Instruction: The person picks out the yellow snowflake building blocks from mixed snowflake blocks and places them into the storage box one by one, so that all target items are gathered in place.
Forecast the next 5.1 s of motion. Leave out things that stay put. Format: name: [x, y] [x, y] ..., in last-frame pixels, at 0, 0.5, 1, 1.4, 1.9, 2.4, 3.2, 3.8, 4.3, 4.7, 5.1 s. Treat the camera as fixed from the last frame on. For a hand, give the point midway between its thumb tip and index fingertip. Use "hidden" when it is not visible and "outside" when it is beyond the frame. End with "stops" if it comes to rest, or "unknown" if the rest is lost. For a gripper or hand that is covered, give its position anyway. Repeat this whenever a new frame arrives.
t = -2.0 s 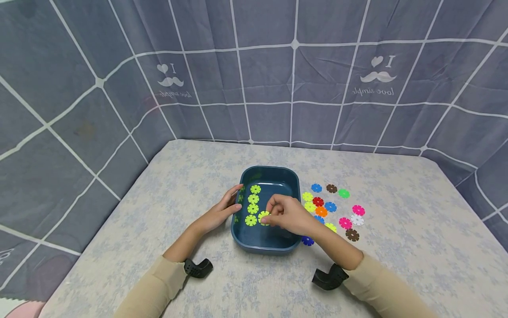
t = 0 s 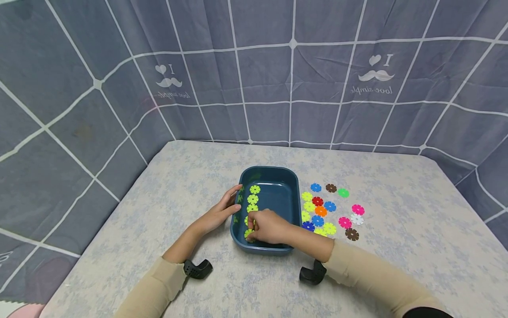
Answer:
right hand: [246, 237] [245, 237] [245, 237] [245, 233] [256, 220] [273, 201] [301, 184] [309, 186] [307, 192] stops

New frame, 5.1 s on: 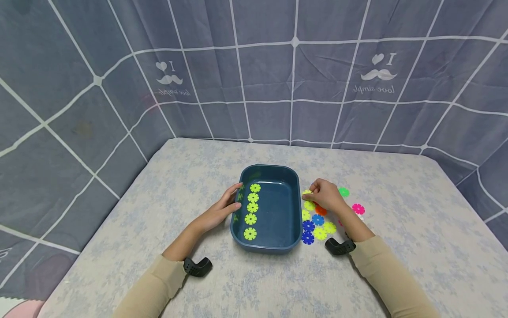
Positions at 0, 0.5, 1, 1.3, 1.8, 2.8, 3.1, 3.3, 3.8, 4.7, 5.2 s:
yellow snowflake block: [307, 195] [307, 194] [309, 192] [309, 186] [304, 180] [285, 173] [279, 172] [278, 172] [270, 171] [265, 177] [266, 183]
right hand: [306, 195] [305, 193] [308, 188] [308, 182] [302, 175] [283, 170] [276, 170] [275, 170] [268, 168] [262, 175] [262, 181]

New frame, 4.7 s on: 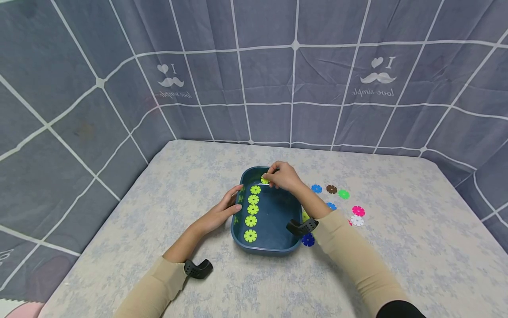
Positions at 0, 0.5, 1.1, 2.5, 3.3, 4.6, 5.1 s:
yellow snowflake block: [266, 178] [267, 185] [269, 189] stops
right hand: [263, 177] [263, 182] [265, 189] [266, 190] [277, 177] [305, 192] [308, 200]

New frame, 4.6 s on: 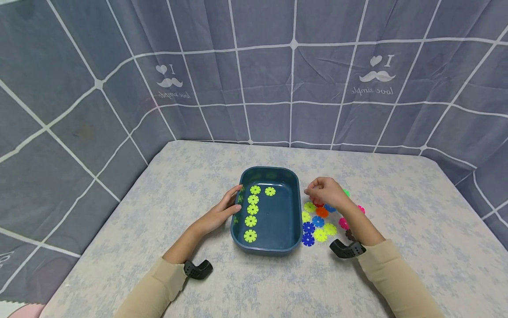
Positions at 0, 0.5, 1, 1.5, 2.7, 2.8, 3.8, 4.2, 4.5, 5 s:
yellow snowflake block: [310, 208] [310, 208] [310, 208] [309, 207] [310, 207] [310, 206] [305, 192] [298, 189] [289, 188] [275, 188]
right hand: [305, 192] [308, 199] [307, 206] [307, 207] [306, 203] [306, 202] [301, 187] [293, 185] [284, 184] [271, 185]

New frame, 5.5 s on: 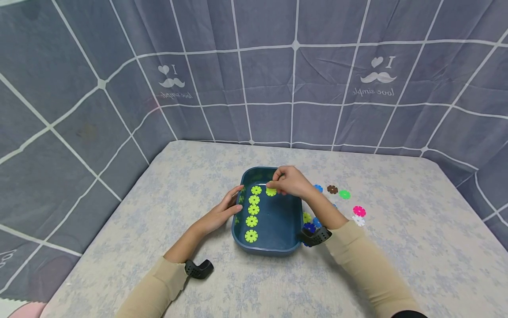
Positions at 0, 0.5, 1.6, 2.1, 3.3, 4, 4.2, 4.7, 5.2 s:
yellow snowflake block: [271, 188] [267, 188] [268, 199] stops
right hand: [267, 185] [263, 185] [264, 197] [268, 202] [268, 202] [269, 196] [271, 193] [278, 189] [291, 187]

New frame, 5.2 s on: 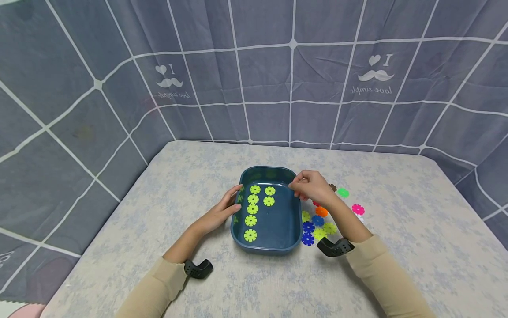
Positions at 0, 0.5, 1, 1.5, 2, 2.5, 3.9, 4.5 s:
yellow snowflake block: [306, 216] [306, 216] [306, 216] [306, 216] [306, 217] [306, 215] [307, 196] [302, 192]
right hand: [289, 186] [302, 190] [306, 197] [305, 207] [302, 213] [302, 217] [307, 193] [302, 189]

